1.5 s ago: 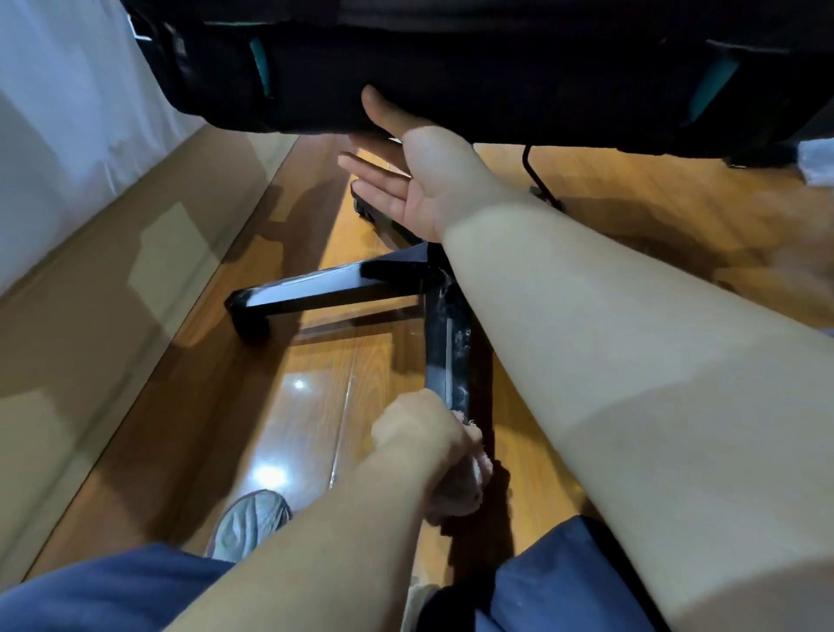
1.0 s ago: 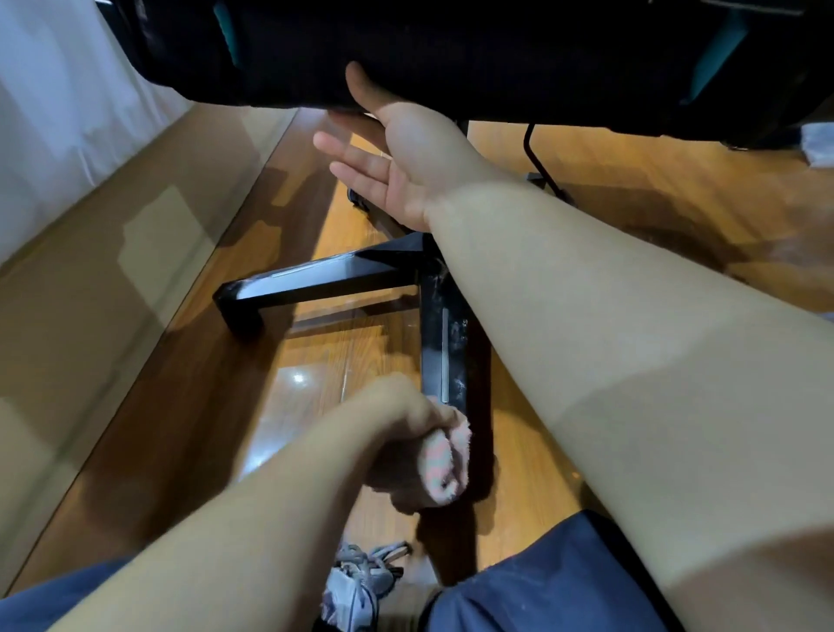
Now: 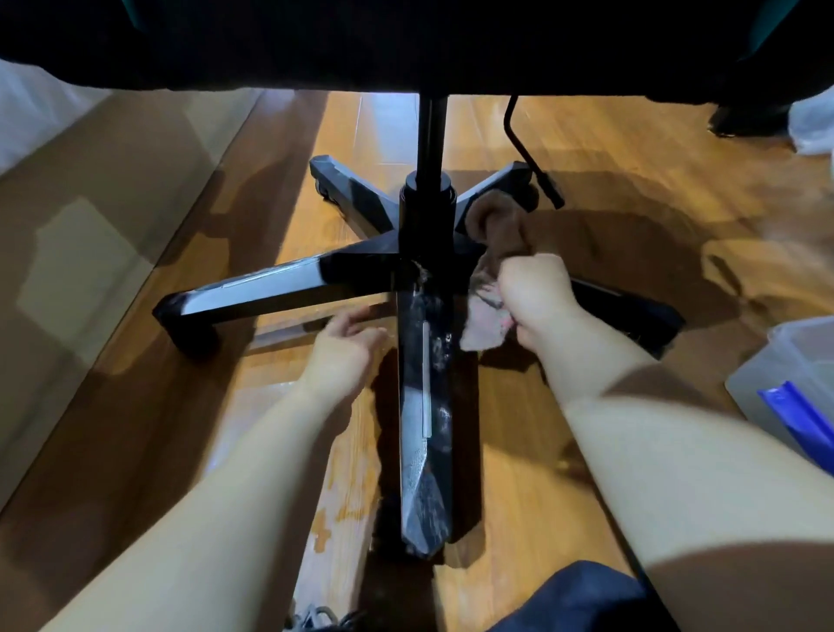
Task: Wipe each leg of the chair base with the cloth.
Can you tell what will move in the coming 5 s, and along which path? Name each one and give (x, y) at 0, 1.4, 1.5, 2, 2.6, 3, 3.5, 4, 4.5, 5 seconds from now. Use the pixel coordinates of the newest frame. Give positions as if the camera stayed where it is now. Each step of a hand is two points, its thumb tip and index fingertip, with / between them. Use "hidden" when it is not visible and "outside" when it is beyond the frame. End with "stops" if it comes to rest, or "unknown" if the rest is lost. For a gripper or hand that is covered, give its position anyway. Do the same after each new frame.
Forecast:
pink and grey cloth: (490, 267) (453, 316) (428, 337) (442, 433) (442, 533) (419, 351) (406, 254) (389, 343) (441, 294) (433, 311)
left hand: (381, 328)/(376, 304) (409, 350)/(414, 332) (408, 356)/(413, 336) (405, 350)/(414, 334) (405, 347)/(410, 333) (401, 347)/(418, 341) (394, 345)/(414, 339) (352, 329)/(372, 322) (417, 279)/(415, 268) (416, 308)/(417, 363)
right hand: (502, 257)/(495, 241) (472, 334)/(450, 326) (455, 356)/(430, 348) (463, 429)/(444, 431) (458, 538)/(436, 535) (441, 365)/(421, 350) (423, 264)/(411, 248) (391, 332)/(383, 342) (452, 296)/(443, 310) (422, 303)/(452, 329)

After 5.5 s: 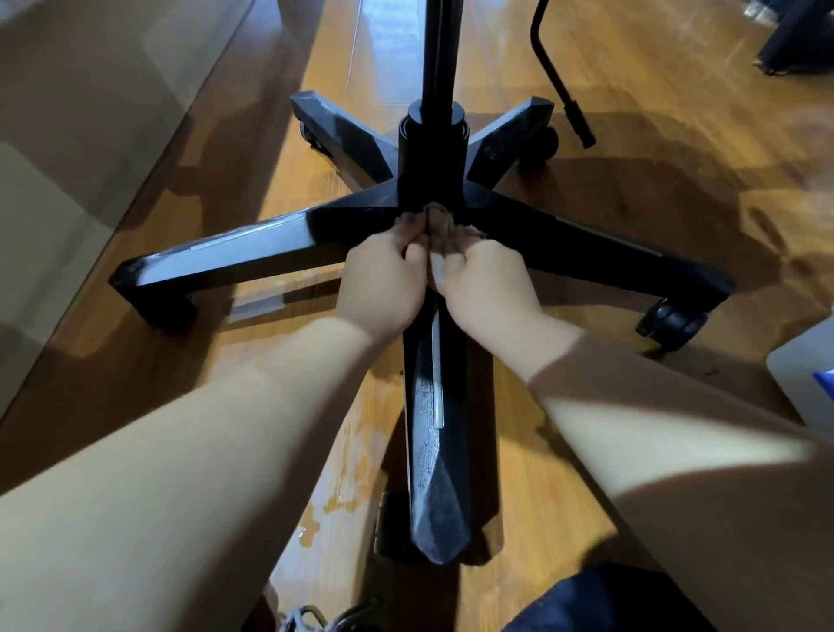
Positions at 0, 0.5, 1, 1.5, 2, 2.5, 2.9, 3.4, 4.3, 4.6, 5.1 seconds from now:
pink and grey cloth: (438, 235) (474, 360) (464, 277) (453, 395) (438, 303) (393, 277) (422, 400) (487, 459) (487, 504) (474, 481) (477, 482)
left hand: (416, 232)/(429, 226) (450, 331)/(429, 281) (450, 263)/(474, 258) (458, 301)/(463, 318) (398, 297)/(413, 284) (404, 283)/(422, 299) (429, 428)/(422, 448) (462, 504)/(489, 442) (497, 580)/(447, 424) unknown
right hand: (452, 249)/(443, 255) (510, 307)/(486, 300) (522, 338)/(505, 336) (504, 316)/(475, 331) (497, 285)/(454, 312) (458, 299)/(459, 308) (470, 315)/(476, 316) (523, 395)/(494, 406) (495, 549)/(499, 511) (483, 459)/(515, 491) (516, 544)/(508, 515)

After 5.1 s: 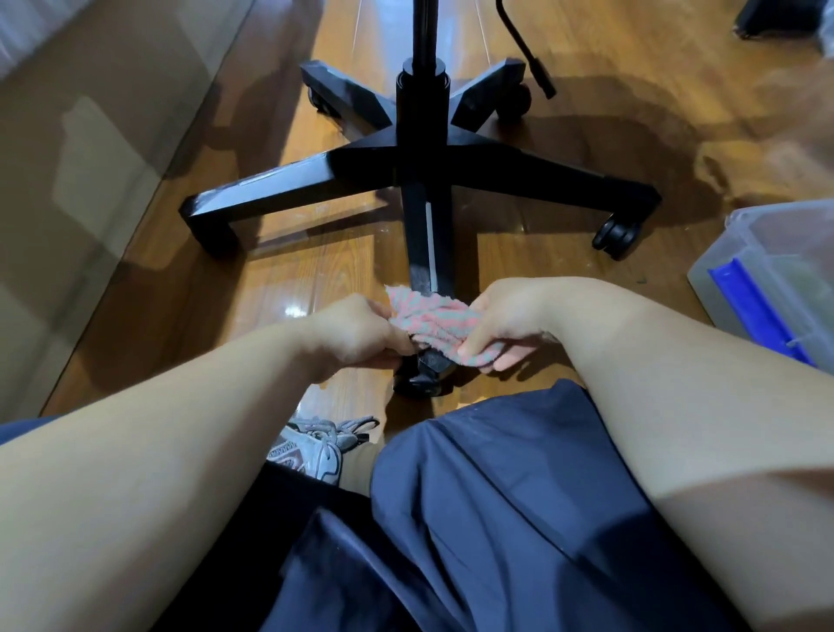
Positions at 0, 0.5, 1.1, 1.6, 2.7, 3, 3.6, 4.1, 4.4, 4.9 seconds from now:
pink and grey cloth: (439, 322) (441, 297) (447, 361) (458, 371) (449, 376) (438, 310) (443, 321) (440, 319) (432, 219) (421, 191)
left hand: (413, 354)/(413, 347) (425, 325)/(429, 336) (419, 392)/(414, 371) (419, 383)/(409, 354) (425, 368)/(405, 376) (407, 322)/(419, 312) (415, 312)/(419, 316) (403, 318)/(418, 320) (399, 211)/(391, 205) (371, 185)/(399, 175)
right hand: (463, 359)/(462, 350) (460, 296)/(450, 260) (463, 362)/(459, 346) (485, 355)/(479, 351) (460, 377)/(476, 369) (472, 308)/(477, 294) (482, 292)/(474, 294) (455, 305)/(450, 309) (449, 206)/(447, 207) (423, 160)/(439, 175)

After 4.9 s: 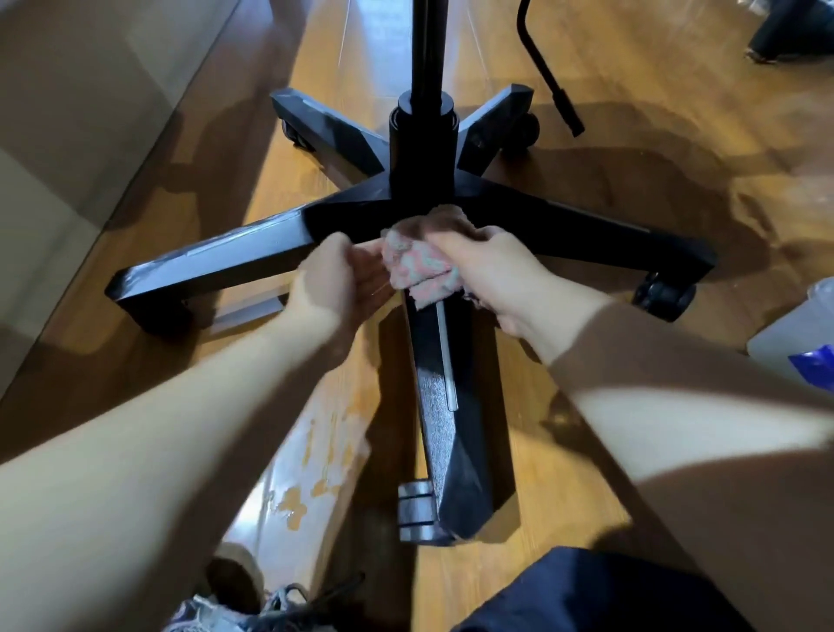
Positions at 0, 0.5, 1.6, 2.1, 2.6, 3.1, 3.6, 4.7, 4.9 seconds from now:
pink and grey cloth: (422, 261) (404, 220) (378, 219) (417, 343) (404, 317) (422, 402) (453, 290) (457, 333) (458, 303)
black wheeled office chair: (424, 182) (424, 182) (424, 182) (424, 182) (424, 182) (424, 182) (407, 195) stops
left hand: (356, 256)/(394, 245) (366, 297)/(377, 294) (396, 225)/(402, 231) (430, 350)/(413, 350) (411, 342)/(403, 332) (424, 441)/(402, 366) (391, 304)/(382, 268) (384, 300)/(369, 264) (387, 298)/(371, 265)
right hand: (425, 224)/(445, 238) (420, 214)/(431, 218) (476, 254)/(463, 265) (475, 336)/(452, 326) (484, 358)/(467, 343) (407, 350)/(417, 382) (451, 261)/(438, 275) (454, 347)/(436, 321) (459, 307)/(463, 290)

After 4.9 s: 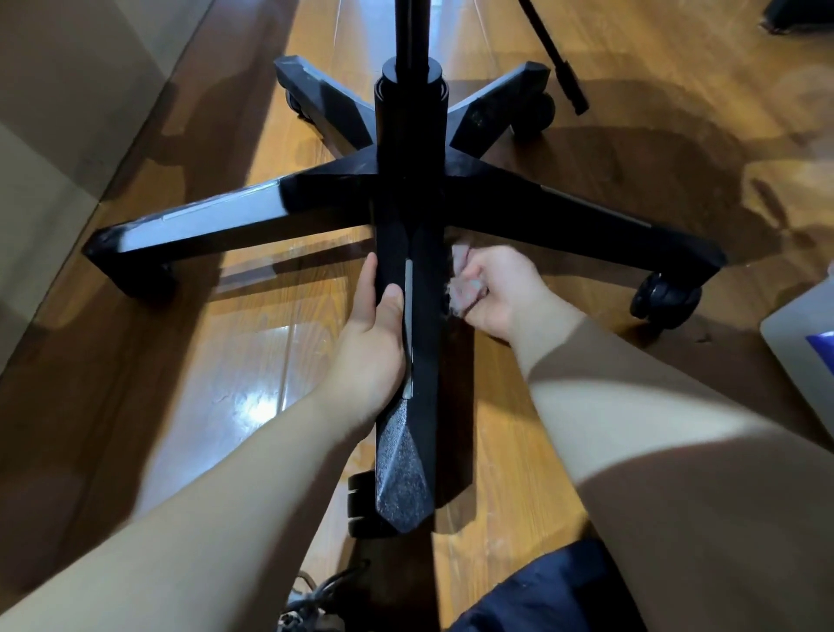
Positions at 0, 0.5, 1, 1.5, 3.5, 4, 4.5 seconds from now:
pink and grey cloth: (463, 284) (471, 345) (468, 397) (474, 459) hidden hidden (373, 306)
black wheeled office chair: (410, 164) (410, 168) (413, 172) (413, 187) (417, 167) stops
left hand: (389, 278)/(372, 244) (388, 280)/(373, 247) (396, 287)/(374, 252) (405, 379)/(372, 322) unknown
right hand: (464, 289)/(468, 270) (464, 326)/(449, 308) (477, 412)/(460, 374) (510, 481)/(483, 449) (442, 262)/(443, 234) (442, 264)/(446, 237) (438, 271)/(448, 231)

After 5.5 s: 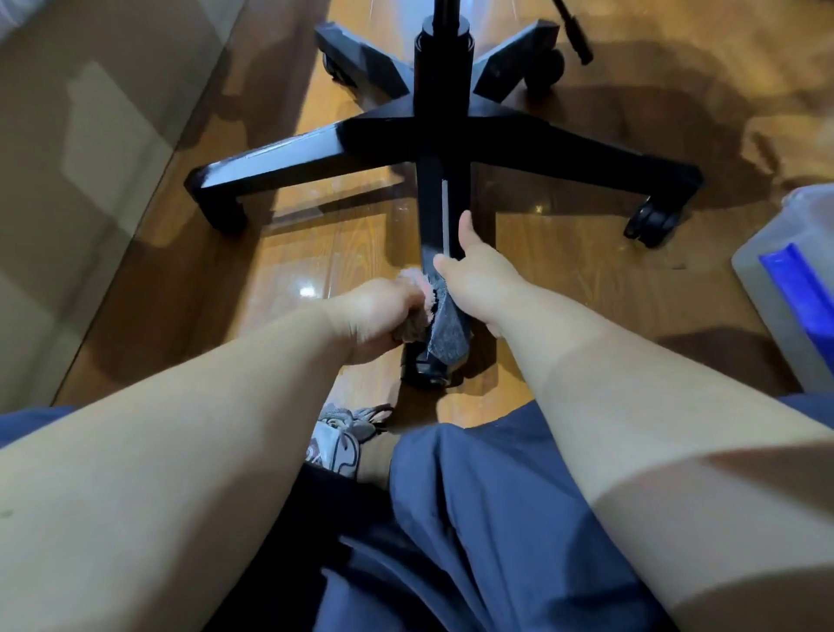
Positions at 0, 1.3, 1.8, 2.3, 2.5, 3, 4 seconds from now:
pink and grey cloth: (416, 300) (471, 327) (475, 335) (473, 312) (464, 312) (484, 323) (470, 305)
black wheeled office chair: (442, 111) (422, 89) (418, 88) (400, 78) stops
left hand: (419, 308)/(435, 303) (444, 365)/(468, 323) (461, 340)/(450, 298) (441, 334)/(446, 284) (440, 336)/(443, 288) (463, 328)/(439, 284) (430, 296)/(440, 298)
right hand: (444, 255)/(473, 204) (454, 329)/(458, 338) (469, 336)/(492, 327) (478, 332)/(490, 327) (456, 328)/(485, 297) (487, 334)/(491, 304) (509, 291)/(520, 306)

